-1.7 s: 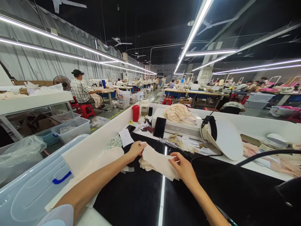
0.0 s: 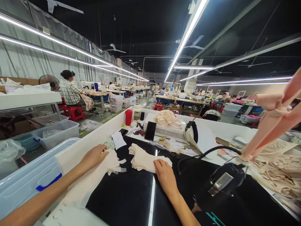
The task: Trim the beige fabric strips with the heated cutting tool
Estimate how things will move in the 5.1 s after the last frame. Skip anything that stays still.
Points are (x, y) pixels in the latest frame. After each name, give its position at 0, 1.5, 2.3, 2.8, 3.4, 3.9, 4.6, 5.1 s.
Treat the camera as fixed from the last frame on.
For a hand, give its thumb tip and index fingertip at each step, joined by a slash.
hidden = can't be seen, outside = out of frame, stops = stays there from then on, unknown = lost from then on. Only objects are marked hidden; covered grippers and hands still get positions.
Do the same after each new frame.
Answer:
single beige fabric piece: hidden hidden (102, 172) (117, 177) (122, 209) (124, 209) (133, 211) (142, 218)
left hand: (109, 152)/(107, 154) (110, 160)/(111, 164) (110, 157)/(108, 162) (118, 163)/(117, 170) (134, 190)/(127, 197) (135, 187)/(127, 195) (142, 188)/(139, 195) (147, 217)/(148, 222)
right hand: (157, 165)/(154, 163) (159, 167)/(156, 164) (159, 165)/(155, 164) (134, 172)/(130, 164) (132, 195)/(126, 191) (123, 222)/outside outside outside

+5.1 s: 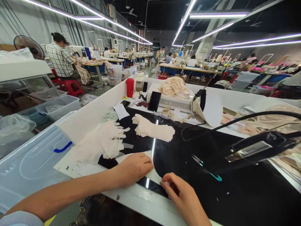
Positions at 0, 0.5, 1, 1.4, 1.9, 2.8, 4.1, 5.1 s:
single beige fabric piece: (146, 169) (149, 173) (151, 175) (152, 177) (152, 177) (151, 178) (142, 174) (142, 174)
black heated cutting tool: (252, 151) (252, 151) (232, 148) (197, 138) (189, 134) (189, 134) (192, 136) (192, 136)
left hand: (150, 168)/(151, 171) (153, 176)/(156, 182) (156, 166)/(156, 171) (160, 164)/(157, 162) (160, 164)/(158, 163) (160, 165)/(159, 162) (157, 173)/(158, 178) (158, 173)/(159, 178)

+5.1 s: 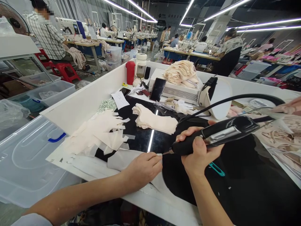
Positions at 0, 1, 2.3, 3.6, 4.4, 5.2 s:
single beige fabric piece: (141, 166) (140, 166) (135, 155) (135, 154) (135, 154) (138, 154)
black heated cutting tool: (214, 136) (210, 135) (244, 163) (241, 165) (239, 169) (233, 174)
left hand: (158, 165)/(159, 170) (158, 164)/(158, 167) (160, 184)/(162, 176) (157, 181)/(160, 173) (158, 181)/(161, 173) (154, 180)/(155, 173)
right hand: (193, 134)/(209, 124) (187, 133)/(203, 124) (206, 160)/(230, 144) (202, 161)/(224, 145) (199, 163)/(223, 148) (205, 169)/(229, 152)

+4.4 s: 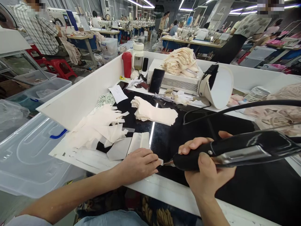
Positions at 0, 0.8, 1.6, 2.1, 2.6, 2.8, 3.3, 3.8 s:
black heated cutting tool: (236, 151) (230, 157) (212, 141) (218, 148) (218, 150) (215, 149) (221, 154) (222, 154)
left hand: (159, 169)/(161, 162) (154, 169)/(155, 162) stops
right hand: (197, 149)/(221, 133) (202, 154)/(226, 137) (185, 138)/(208, 125) (194, 142)/(220, 127) (192, 145)/(215, 130) (186, 146)/(208, 131) (197, 150)/(219, 135) (193, 150)/(216, 135)

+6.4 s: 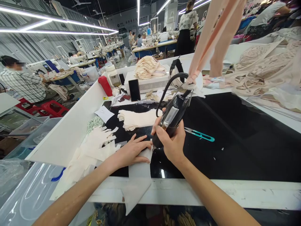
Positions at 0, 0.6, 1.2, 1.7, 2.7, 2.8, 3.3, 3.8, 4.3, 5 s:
single beige fabric piece: (139, 176) (139, 176) (139, 176) (141, 176) (142, 171) (142, 171) (142, 174) (145, 172) stops
black heated cutting tool: (171, 117) (171, 123) (170, 126) (178, 124) (187, 129) (192, 131) (189, 140) (168, 114) (162, 117) (167, 118)
left hand: (149, 163)/(151, 152) (149, 163)/(154, 150) (149, 166)/(155, 147) (146, 170)/(147, 168) (142, 152)/(148, 150) (142, 154)/(147, 151) (141, 157)/(147, 153) (143, 157)/(149, 152) stops
right hand: (154, 126)/(161, 122) (151, 133)/(158, 126) (151, 137)/(158, 128) (156, 135)/(164, 120) (167, 139)/(173, 126) (169, 142)/(176, 128) (171, 145)/(180, 128) (151, 121)/(160, 111) (148, 122)/(155, 112) (151, 124)/(160, 114)

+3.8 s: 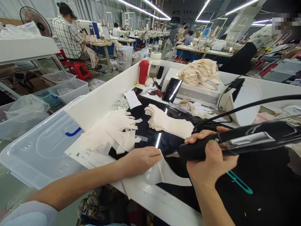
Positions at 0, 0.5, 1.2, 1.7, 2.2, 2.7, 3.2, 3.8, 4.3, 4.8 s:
single beige fabric piece: (152, 175) (154, 175) (152, 174) (150, 174) (152, 176) (151, 173) (150, 174) (153, 167) (148, 163) (149, 163)
black heated cutting tool: (238, 141) (225, 141) (234, 145) (230, 145) (253, 155) (239, 152) (237, 154) (277, 176) (293, 195) (263, 172)
left hand: (155, 159)/(163, 158) (156, 160)/(164, 159) (155, 160)/(162, 160) (155, 160)/(162, 160) (159, 164)/(164, 165) (159, 167)/(165, 167) (159, 168)/(164, 167) (165, 174)/(169, 173) (164, 179)/(170, 177) (165, 179)/(171, 178)
right hand: (206, 137)/(218, 130) (199, 136)/(211, 128) (203, 141)/(217, 134) (201, 141)/(213, 135) (216, 148)/(230, 141) (205, 148)/(218, 139) (202, 149)/(214, 141) (229, 165)/(242, 156) (234, 179)/(248, 167) (219, 164)/(231, 155)

